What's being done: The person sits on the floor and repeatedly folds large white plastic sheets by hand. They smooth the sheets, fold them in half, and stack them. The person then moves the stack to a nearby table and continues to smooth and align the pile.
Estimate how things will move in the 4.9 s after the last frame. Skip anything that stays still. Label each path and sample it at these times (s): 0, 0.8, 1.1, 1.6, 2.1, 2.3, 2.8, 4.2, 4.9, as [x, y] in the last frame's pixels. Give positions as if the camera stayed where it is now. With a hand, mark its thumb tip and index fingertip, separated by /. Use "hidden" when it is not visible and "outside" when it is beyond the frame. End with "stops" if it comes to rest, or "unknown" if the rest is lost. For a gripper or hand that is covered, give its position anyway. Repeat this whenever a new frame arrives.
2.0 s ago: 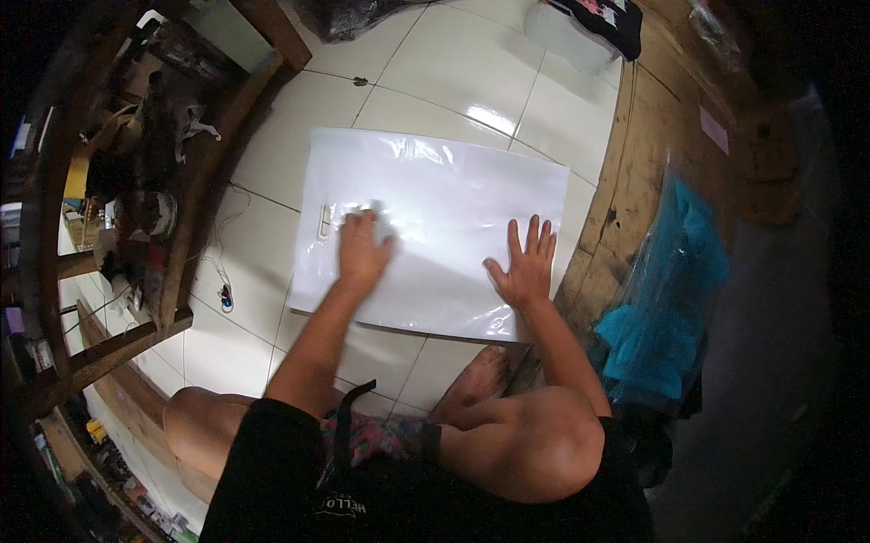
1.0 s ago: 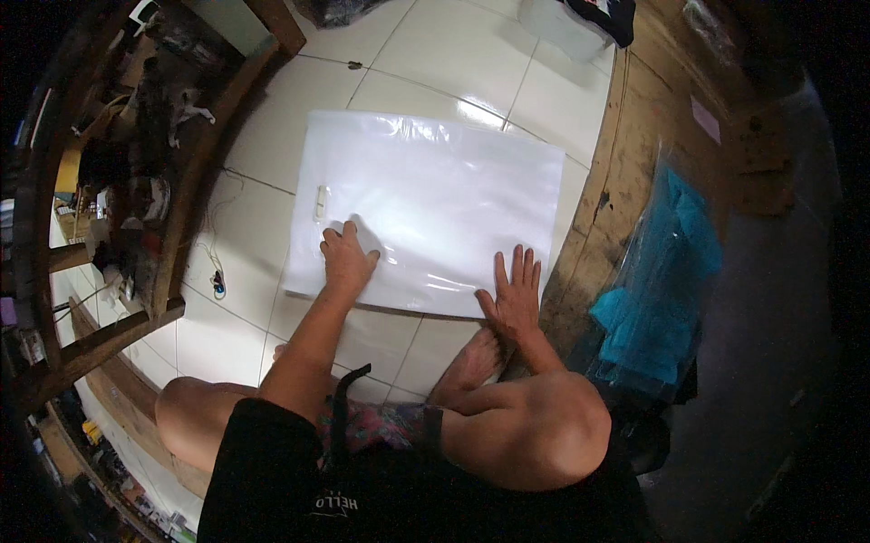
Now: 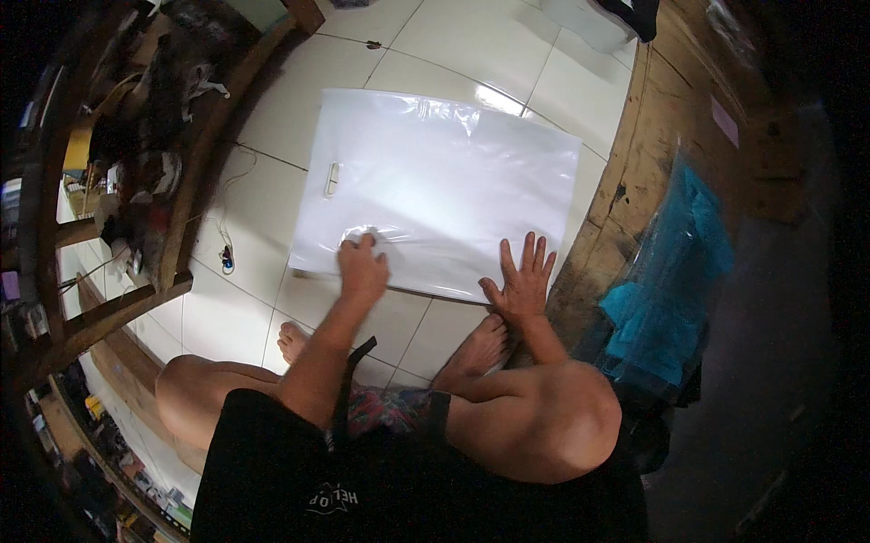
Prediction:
left hand: [382, 258]/[371, 240] [413, 248]/[405, 221] [348, 237]/[327, 208] [351, 247]/[327, 217] [525, 165]/[519, 150] [497, 154]/[489, 134] [341, 122]/[330, 110] [374, 278]/[365, 286] [416, 265]/[408, 282]
right hand: [483, 280]/[506, 240] [483, 281]/[504, 242] [483, 281]/[505, 241] [508, 167]/[538, 131] [518, 167]/[529, 132] [509, 169]/[532, 132] [509, 170]/[532, 133] [496, 129]/[511, 98] [479, 132]/[475, 106]

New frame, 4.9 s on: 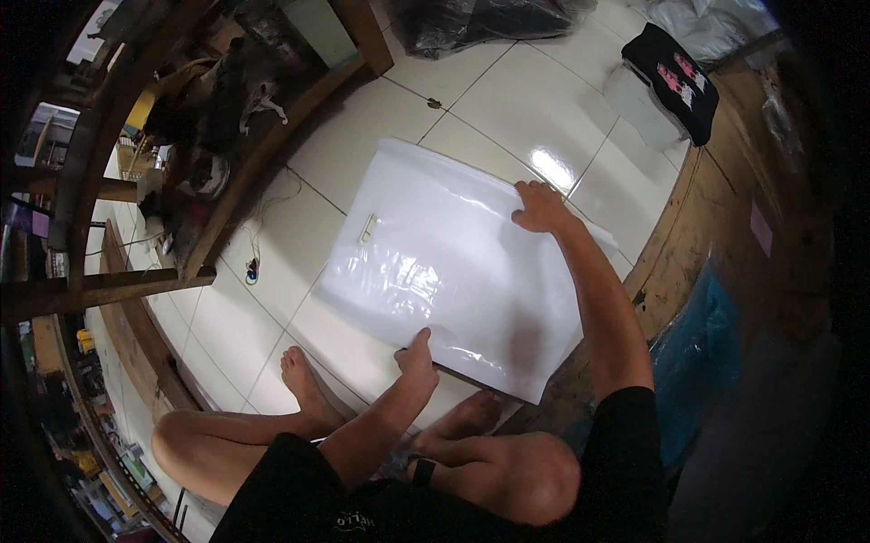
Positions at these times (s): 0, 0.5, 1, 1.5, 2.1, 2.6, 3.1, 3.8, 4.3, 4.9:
stack of white plastic bags: [459, 269] [462, 268] [453, 291] [442, 290] [420, 302] [388, 190] [451, 211] [414, 196] [447, 205] [414, 221]
left hand: [428, 329]/[417, 341] [432, 324]/[420, 335] [431, 325]/[428, 326] [418, 315]/[430, 317] [421, 307]/[406, 312] [403, 283]/[367, 249] [416, 334]/[378, 229] [374, 326]/[351, 197] [391, 312]/[385, 227] [393, 297]/[382, 217]
right hand: [518, 216]/[520, 189] [517, 217]/[516, 200] [486, 285]/[485, 258] [485, 274]/[491, 245] [422, 300]/[443, 272] [440, 256]/[470, 203] [467, 283]/[490, 225] [123, 463]/[17, 257] unknown

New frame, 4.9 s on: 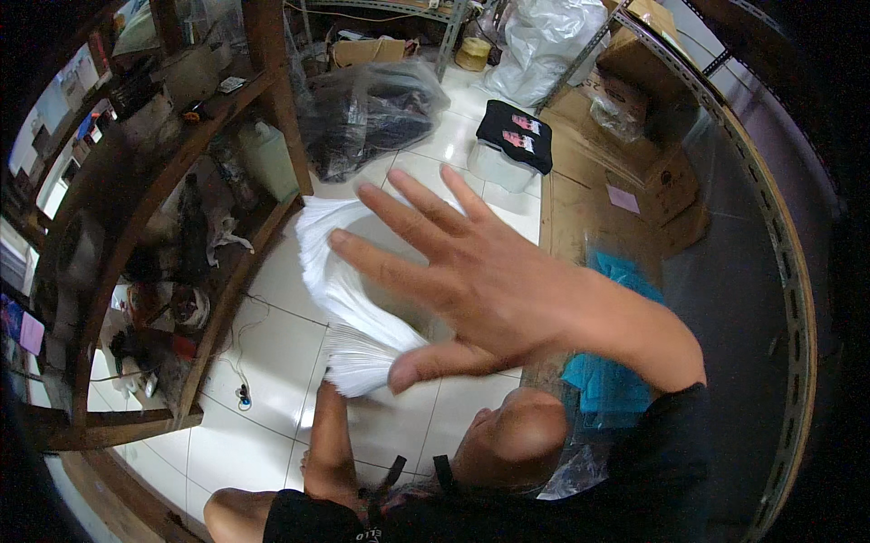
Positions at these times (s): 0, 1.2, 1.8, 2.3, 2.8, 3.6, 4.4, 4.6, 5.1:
stack of white plastic bags: [387, 299] [445, 282] [444, 273] [445, 277] [454, 284] [452, 291] [451, 276] [457, 275] [462, 270]
left hand: [393, 357]/[362, 305] [435, 355]/[362, 295] [438, 353]/[364, 294] [439, 355]/[368, 295] [440, 359]/[372, 299] [436, 356]/[370, 301] [437, 350]/[366, 297] stops
right hand: [392, 373]/[337, 230] [488, 233]/[502, 221] [487, 243]/[495, 234] [470, 244]/[465, 219] [476, 243]/[430, 212] [439, 240]/[393, 215] [488, 244]/[489, 209] [494, 240]/[488, 204] [498, 240]/[486, 191]

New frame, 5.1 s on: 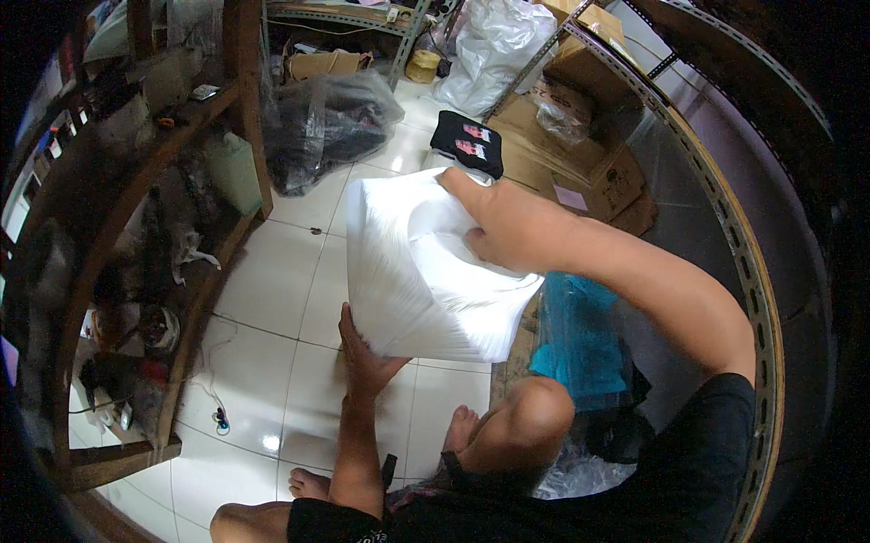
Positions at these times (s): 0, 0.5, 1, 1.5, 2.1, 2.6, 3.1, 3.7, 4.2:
stack of white plastic bags: [435, 269] [434, 267] [437, 273] [423, 284] [432, 271] [426, 280] [430, 281] [430, 272] [424, 274]
right hand: [474, 236]/[461, 192] [465, 228]/[465, 193] [429, 151]/[432, 105] [459, 264]/[439, 126] [471, 241]/[462, 109] [405, 205]/[395, 117] [412, 233]/[404, 110] [454, 207]/[450, 89] [394, 205]/[389, 82]

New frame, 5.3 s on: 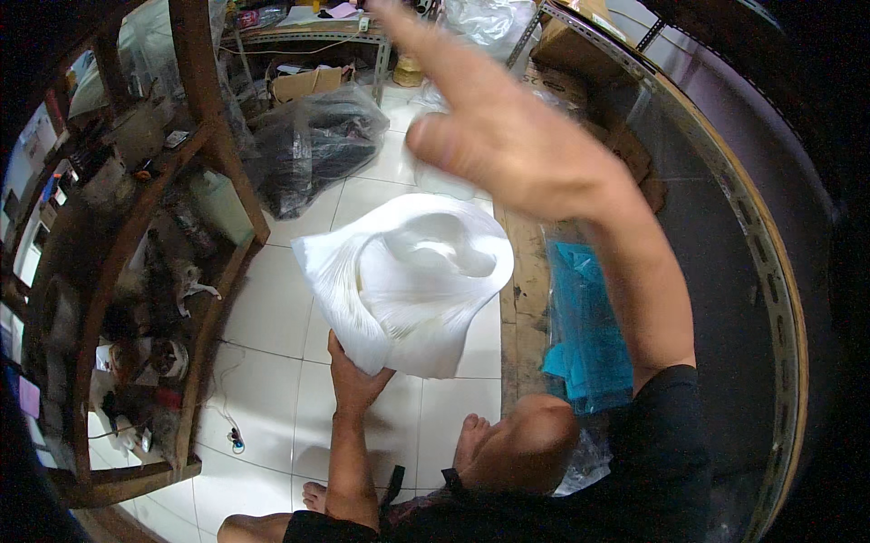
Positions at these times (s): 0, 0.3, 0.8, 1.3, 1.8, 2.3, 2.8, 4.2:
stack of white plastic bags: [408, 282] [403, 286] [401, 294] [383, 286] [366, 288] [373, 272] [393, 359] [388, 348]
left hand: [403, 361]/[340, 322] [398, 362]/[334, 323] [401, 361]/[339, 320] [368, 365]/[345, 337] [350, 371]/[345, 355] [360, 347]/[358, 337] [357, 375]/[356, 378] [354, 383]/[345, 397]
right hand: [381, 191]/[366, 47] [269, 193]/[283, 69] [365, 221]/[355, 134] [388, 374]/[429, 320] [386, 362]/[422, 330] [409, 344]/[424, 328] [413, 337]/[416, 321] [433, 307]/[439, 293]

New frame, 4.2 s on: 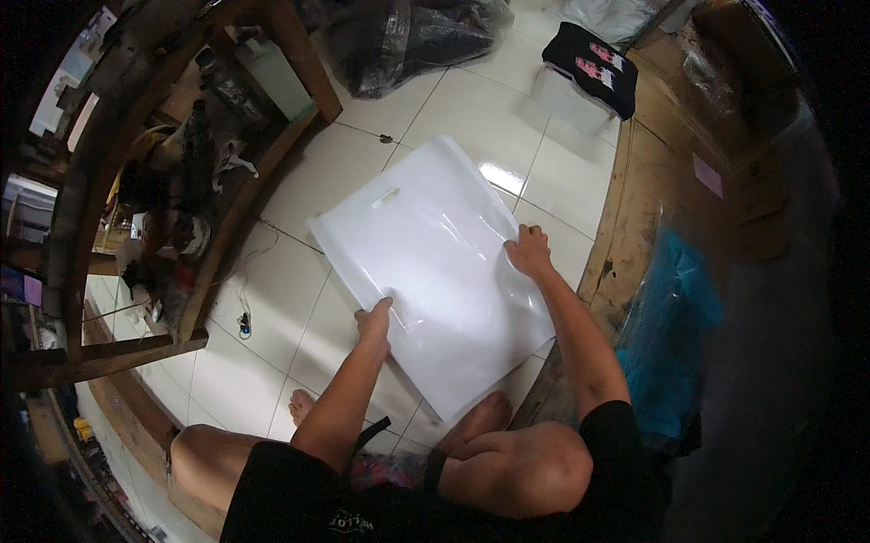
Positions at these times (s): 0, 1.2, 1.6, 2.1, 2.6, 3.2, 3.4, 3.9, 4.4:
left hand: [389, 299]/[377, 309] [394, 304]/[369, 310] [382, 304]/[370, 306] [387, 305]/[373, 309] [345, 250]/[325, 241] [404, 199]/[392, 179] [399, 196]/[390, 179] [399, 194]/[389, 175] [394, 193]/[386, 174]
right hand: [507, 245]/[521, 231] [513, 234]/[518, 227] [510, 231]/[512, 223] [511, 233]/[512, 225] [526, 233]/[535, 212] [516, 376]/[520, 379] [511, 371]/[512, 377] stops

